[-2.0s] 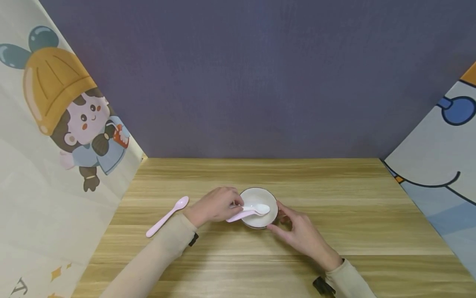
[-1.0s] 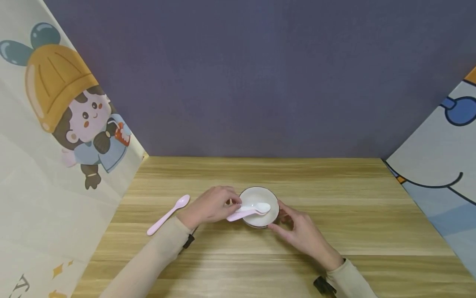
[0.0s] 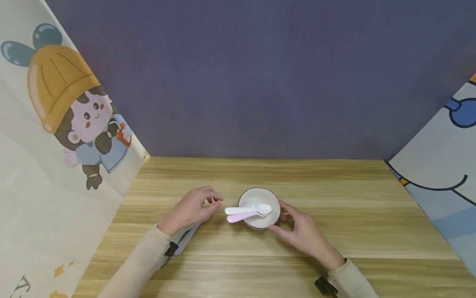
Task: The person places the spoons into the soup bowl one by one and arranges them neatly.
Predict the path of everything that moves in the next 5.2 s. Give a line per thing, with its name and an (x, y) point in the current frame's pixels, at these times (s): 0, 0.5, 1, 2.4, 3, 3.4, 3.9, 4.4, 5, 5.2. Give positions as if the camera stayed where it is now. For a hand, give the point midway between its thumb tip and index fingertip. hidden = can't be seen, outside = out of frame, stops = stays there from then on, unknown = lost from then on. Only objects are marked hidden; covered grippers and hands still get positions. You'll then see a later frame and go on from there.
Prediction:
pink plastic spoon: hidden hidden hidden (170, 213) (171, 213) (170, 214) (171, 214) (176, 212) (181, 209) (182, 208)
left hand: (223, 203) (214, 204) (202, 206) (178, 212) (174, 215) (173, 216) (173, 215) (179, 212) (185, 209) (186, 208)

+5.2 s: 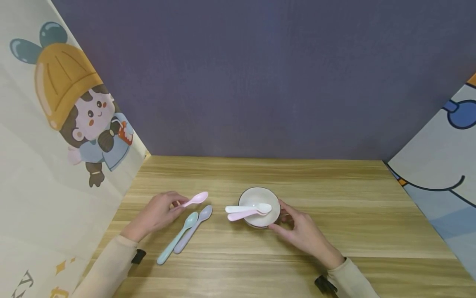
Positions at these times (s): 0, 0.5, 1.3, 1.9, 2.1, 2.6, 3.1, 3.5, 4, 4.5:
pink plastic spoon: (183, 206) (188, 204) (198, 199) (203, 198) (206, 198) (217, 197) (226, 198) (233, 199) (239, 201) (245, 199)
left hand: (187, 206) (191, 204) (201, 200) (206, 199) (209, 199) (222, 199) (230, 200) (237, 201) (242, 203) (248, 202)

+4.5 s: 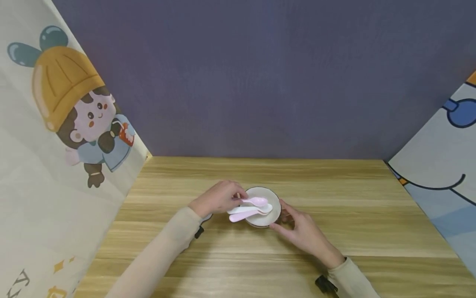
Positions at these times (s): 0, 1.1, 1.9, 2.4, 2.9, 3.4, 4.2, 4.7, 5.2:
pink plastic spoon: (244, 200) (255, 202) (247, 207) stops
mint green plastic spoon: (175, 239) (175, 239) (175, 239) (175, 239) (175, 239) (175, 239) (176, 238) (174, 233) (174, 229)
left hand: (247, 203) (259, 204) (252, 197) (233, 204) (210, 209) (200, 214) (186, 233) (184, 230) (182, 228)

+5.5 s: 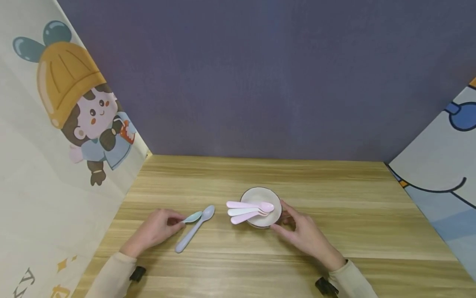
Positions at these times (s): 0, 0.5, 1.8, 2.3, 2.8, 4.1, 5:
mint green plastic spoon: (177, 225) (178, 220) (192, 204) (201, 200) (213, 199) (221, 201) (223, 202)
left hand: (186, 225) (185, 221) (200, 205) (209, 201) (221, 200) (230, 204) (234, 206)
right hand: (278, 214) (278, 214) (279, 214) (279, 214) (279, 214) (279, 220) (278, 224)

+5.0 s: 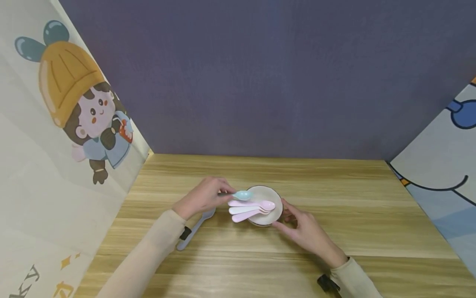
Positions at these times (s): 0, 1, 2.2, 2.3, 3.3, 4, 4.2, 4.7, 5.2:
mint green plastic spoon: (226, 195) (241, 192) (253, 195) stops
left hand: (237, 198) (250, 195) (261, 197) (261, 197) (254, 191) (235, 190) (231, 191) (218, 201) (210, 210)

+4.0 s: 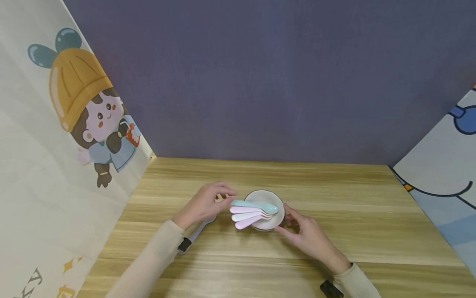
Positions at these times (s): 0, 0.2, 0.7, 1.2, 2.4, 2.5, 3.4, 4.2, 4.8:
lavender plastic spoon: (199, 230) (199, 230) (199, 230) (199, 230) (198, 225) (197, 224) (198, 217) (202, 208) (207, 204)
left hand: (237, 199) (232, 200) (219, 209) (211, 218) (203, 226) (202, 226) (202, 219) (206, 210) (212, 206)

